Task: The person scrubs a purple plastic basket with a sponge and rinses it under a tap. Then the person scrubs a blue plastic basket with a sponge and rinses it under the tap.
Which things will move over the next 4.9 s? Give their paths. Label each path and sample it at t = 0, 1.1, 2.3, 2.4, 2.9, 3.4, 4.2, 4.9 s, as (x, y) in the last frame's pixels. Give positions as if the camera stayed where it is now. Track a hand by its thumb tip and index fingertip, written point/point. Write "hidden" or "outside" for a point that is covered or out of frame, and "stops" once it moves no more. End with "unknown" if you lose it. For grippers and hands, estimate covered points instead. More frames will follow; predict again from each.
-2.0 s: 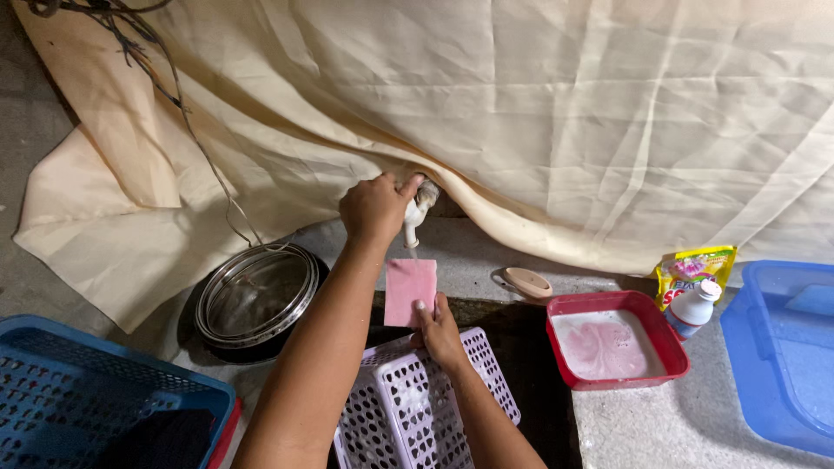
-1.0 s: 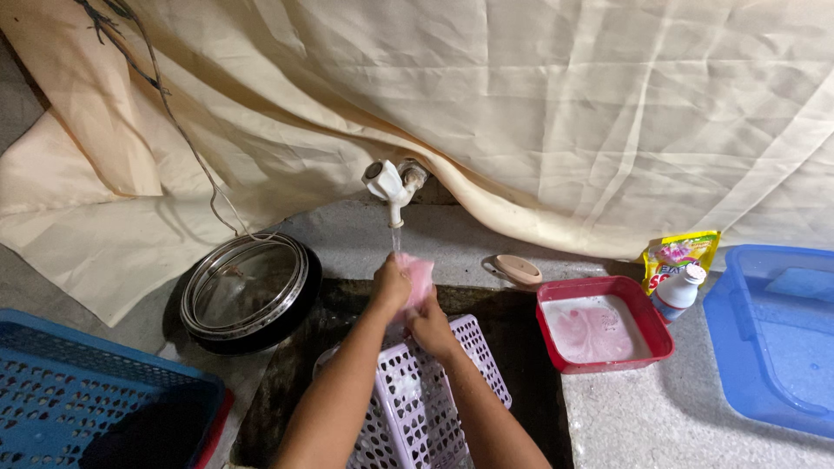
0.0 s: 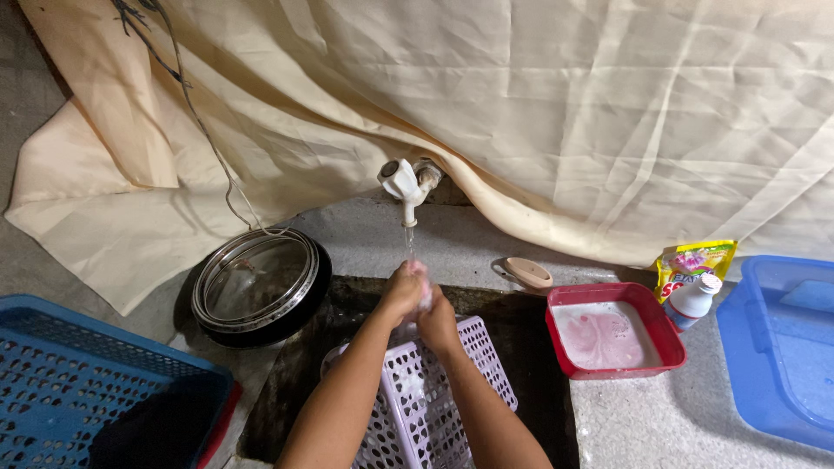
pink sponge: (422, 289) (403, 292) (429, 292) (431, 295) (427, 337) (526, 299) (577, 327) (577, 327)
purple plastic basket: (420, 397) (420, 397) (420, 397) (420, 397) (420, 397) (420, 397) (420, 397) (382, 389)
beige scrub brush: (528, 272) (528, 272) (528, 272) (528, 272) (528, 272) (528, 272) (522, 270) (485, 325)
left hand: (424, 275)/(428, 277) (411, 175)/(382, 168) (430, 274)/(424, 288) (427, 273)/(424, 295) (413, 312)/(401, 324) (454, 313)/(455, 317) (388, 311)/(387, 309) (313, 370)/(315, 386)
right hand: (417, 309)/(416, 293) (407, 302)/(419, 278) (429, 300)/(430, 280) (424, 302)/(428, 287) (444, 321)/(442, 324) (532, 306)/(557, 297) (501, 288)/(524, 265) (471, 350)/(484, 328)

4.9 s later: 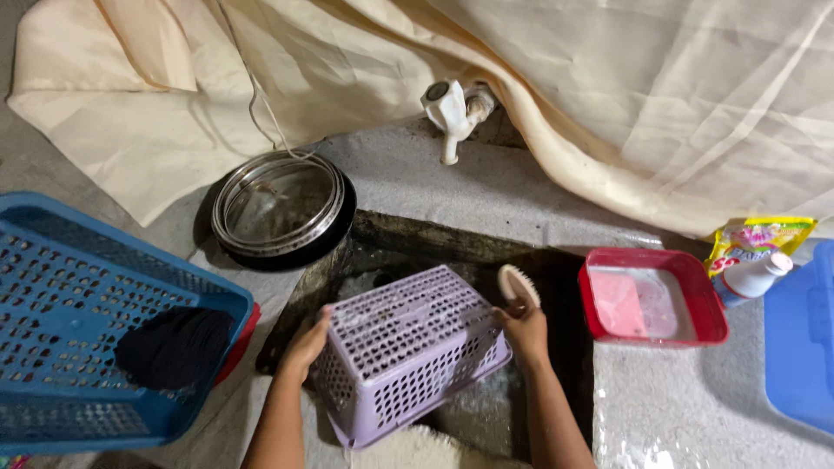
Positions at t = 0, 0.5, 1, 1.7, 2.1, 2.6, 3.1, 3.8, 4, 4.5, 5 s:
purple plastic basket: (410, 349) (461, 413) outside outside outside outside outside (475, 452) (465, 447) (447, 419) (450, 408)
beige scrub brush: (519, 288) (525, 336) (522, 357) (491, 343) (522, 344) (461, 356) (493, 356) (485, 361) (532, 361) (508, 358) (452, 369)
left hand: (327, 309)/(327, 324) (402, 294)/(346, 263) (426, 301)/(394, 241) (424, 310)/(402, 251) (418, 317)/(400, 255) (419, 312)/(399, 254) (418, 308)/(393, 252) (411, 304)/(388, 250) (411, 304)/(386, 251) (403, 299)/(379, 249) (407, 297)/(383, 246)
right hand: (496, 310)/(512, 288) (511, 346)/(511, 342) (511, 362)/(521, 359) (477, 343)/(494, 345) (505, 340)/(529, 337) (455, 364)/(470, 363) (483, 359)/(501, 361) (475, 367)/(492, 364) (517, 358)/(541, 360) (497, 364)/(519, 361) (444, 376)/(459, 372)

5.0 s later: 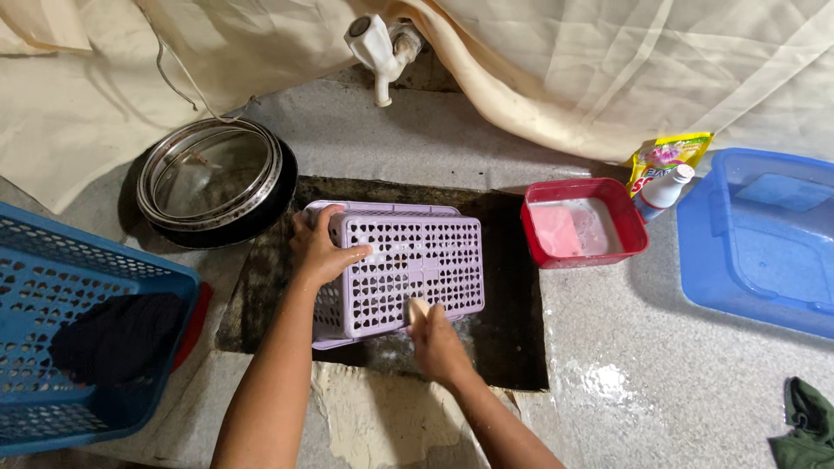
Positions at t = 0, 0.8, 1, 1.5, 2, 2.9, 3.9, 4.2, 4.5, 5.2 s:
purple plastic basket: (399, 271) (400, 274) (403, 274) (401, 276) (406, 275) (406, 278) (404, 284) (413, 281) (414, 278) (416, 269)
beige scrub brush: (418, 311) (488, 293) (491, 299) (489, 292) (491, 275) (479, 236) (488, 269) (481, 225) (425, 274) (401, 313)
left hand: (368, 254)/(338, 208) (368, 255)/(335, 211) (372, 258)/(342, 213) (370, 263)/(339, 217) (369, 271)/(346, 219) (374, 272)/(352, 221) (371, 280)/(349, 223) (386, 282)/(362, 221) (387, 270)/(362, 212) (393, 264)/(366, 208)
right hand: (413, 323)/(427, 318) (475, 300)/(499, 302) (479, 301)/(501, 306) (480, 295)/(501, 297) (479, 281)/(500, 285) (471, 239)/(489, 245) (478, 272)/(497, 273) (472, 231)/(494, 232) (426, 286)/(436, 288) (404, 334)/(409, 332)

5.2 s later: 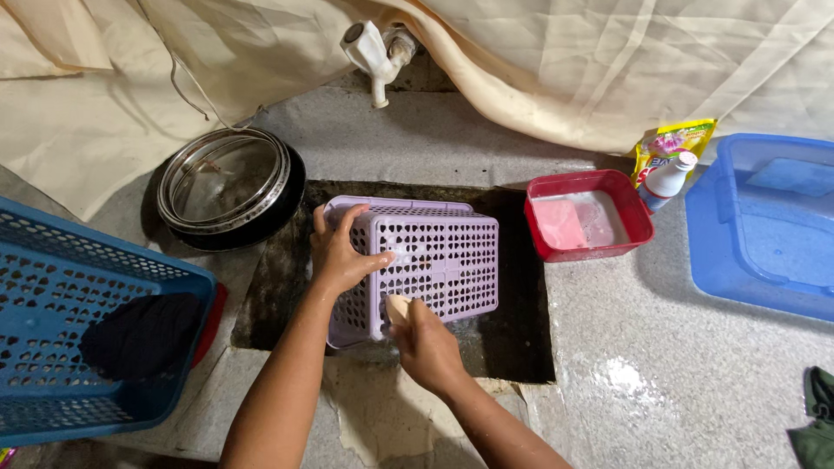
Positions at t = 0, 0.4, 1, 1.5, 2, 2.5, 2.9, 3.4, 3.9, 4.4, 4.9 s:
purple plastic basket: (413, 267) (413, 269) (410, 269) (418, 272) (418, 269) (424, 261) (428, 258) (427, 259) (427, 257) stops
beige scrub brush: (399, 310) (468, 289) (480, 290) (454, 245) (444, 294) (431, 299) (452, 234) (418, 302) (397, 323) stops
left hand: (391, 263)/(365, 209) (389, 257)/(359, 206) (388, 257)/(357, 205) (392, 277)/(373, 214) (400, 269)/(375, 207) (407, 257)/(383, 195) (407, 267)/(391, 195) (407, 260)/(380, 194) (407, 263)/(387, 195) (408, 260)/(388, 193) (410, 255)/(387, 191)
right hand: (402, 331)/(407, 329) (461, 301)/(472, 299) (473, 298)/(487, 297) (444, 254)/(463, 253) (437, 305)/(456, 303) (435, 320)/(443, 302) (451, 252)/(462, 240) (431, 323)/(428, 304) (410, 344)/(405, 328) (409, 342)/(403, 332) (397, 347)/(402, 329)

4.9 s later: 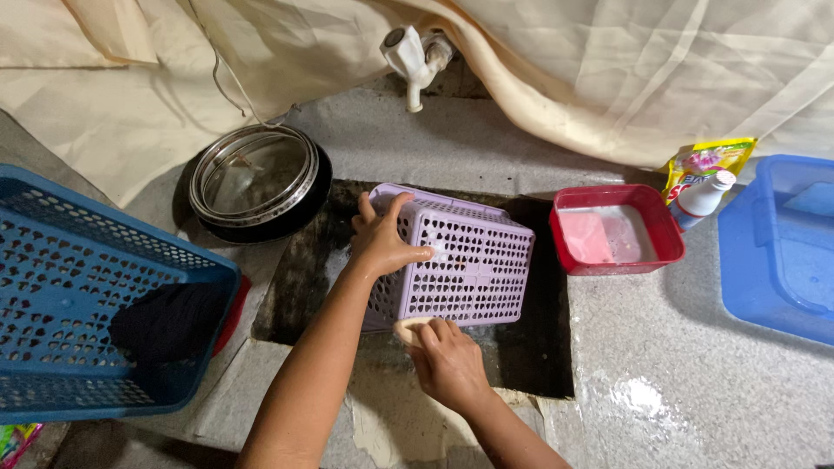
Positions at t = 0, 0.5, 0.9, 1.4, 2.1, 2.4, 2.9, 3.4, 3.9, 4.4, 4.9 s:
purple plastic basket: (447, 259) (448, 261) (449, 260) (451, 259) (449, 269) (448, 270) (449, 275) (456, 272) (457, 274) (465, 270) (453, 273)
beige scrub brush: (413, 328) (415, 335) (421, 332) (422, 336) (424, 253) (406, 315) (431, 259) (423, 272) (435, 257) (459, 254) (463, 270)
left hand: (429, 260)/(409, 196) (426, 266)/(411, 198) (426, 268)/(412, 198) (427, 267)/(412, 199) (407, 225)/(407, 214) (404, 222)/(402, 213) (410, 230)/(407, 219) (417, 229)/(414, 216) (412, 227)/(412, 215) (432, 228)/(429, 217) (415, 219)/(405, 214)
right hand: (413, 352)/(419, 335) (424, 356)/(425, 335) (425, 352)/(432, 332) (429, 354)/(430, 337) (426, 275)/(428, 260) (411, 327)/(409, 311) (424, 275)/(435, 266) (414, 280)/(437, 269) (435, 276)/(436, 259) (459, 273)/(458, 263) (446, 303)/(454, 287)

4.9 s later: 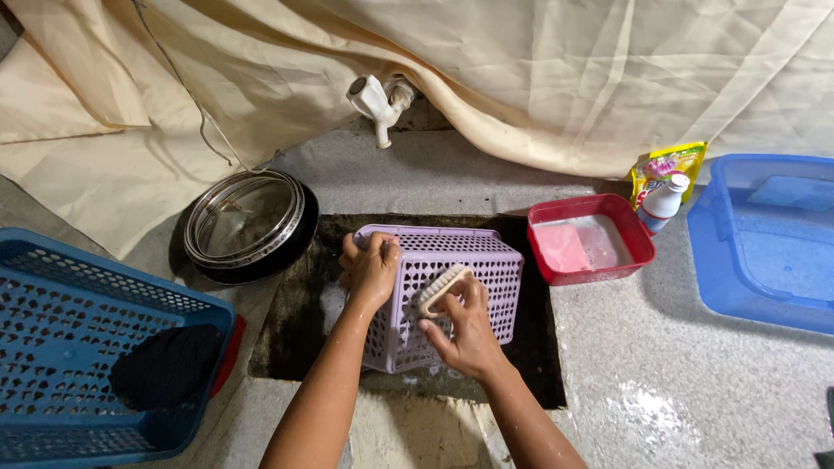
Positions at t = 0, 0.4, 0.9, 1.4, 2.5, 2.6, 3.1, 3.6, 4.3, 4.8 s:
purple plastic basket: (438, 294) (427, 303) (438, 298) (441, 299) (429, 301) (429, 301) (418, 305) (421, 306) (413, 306) (407, 306)
beige scrub brush: (443, 290) (446, 275) (438, 265) (444, 264) (453, 259) (458, 262) (479, 267) (418, 284) (459, 295) (476, 293)
left hand: (397, 247)/(389, 243) (382, 252)/(373, 249) (403, 246)/(394, 241) (406, 248)/(400, 242) (386, 247)/(386, 249) (384, 249)/(381, 246) (366, 260)/(364, 260) (365, 261)/(364, 255) (381, 263)/(353, 256) (374, 268)/(348, 258)
right hand: (429, 324)/(437, 307) (422, 293)/(465, 254) (441, 291)/(443, 256) (455, 276)/(450, 266) (462, 277)/(461, 260) (459, 276)/(465, 266) (468, 271)/(490, 271) (418, 299)/(424, 298) (450, 299)/(469, 301) (468, 297)/(487, 302)

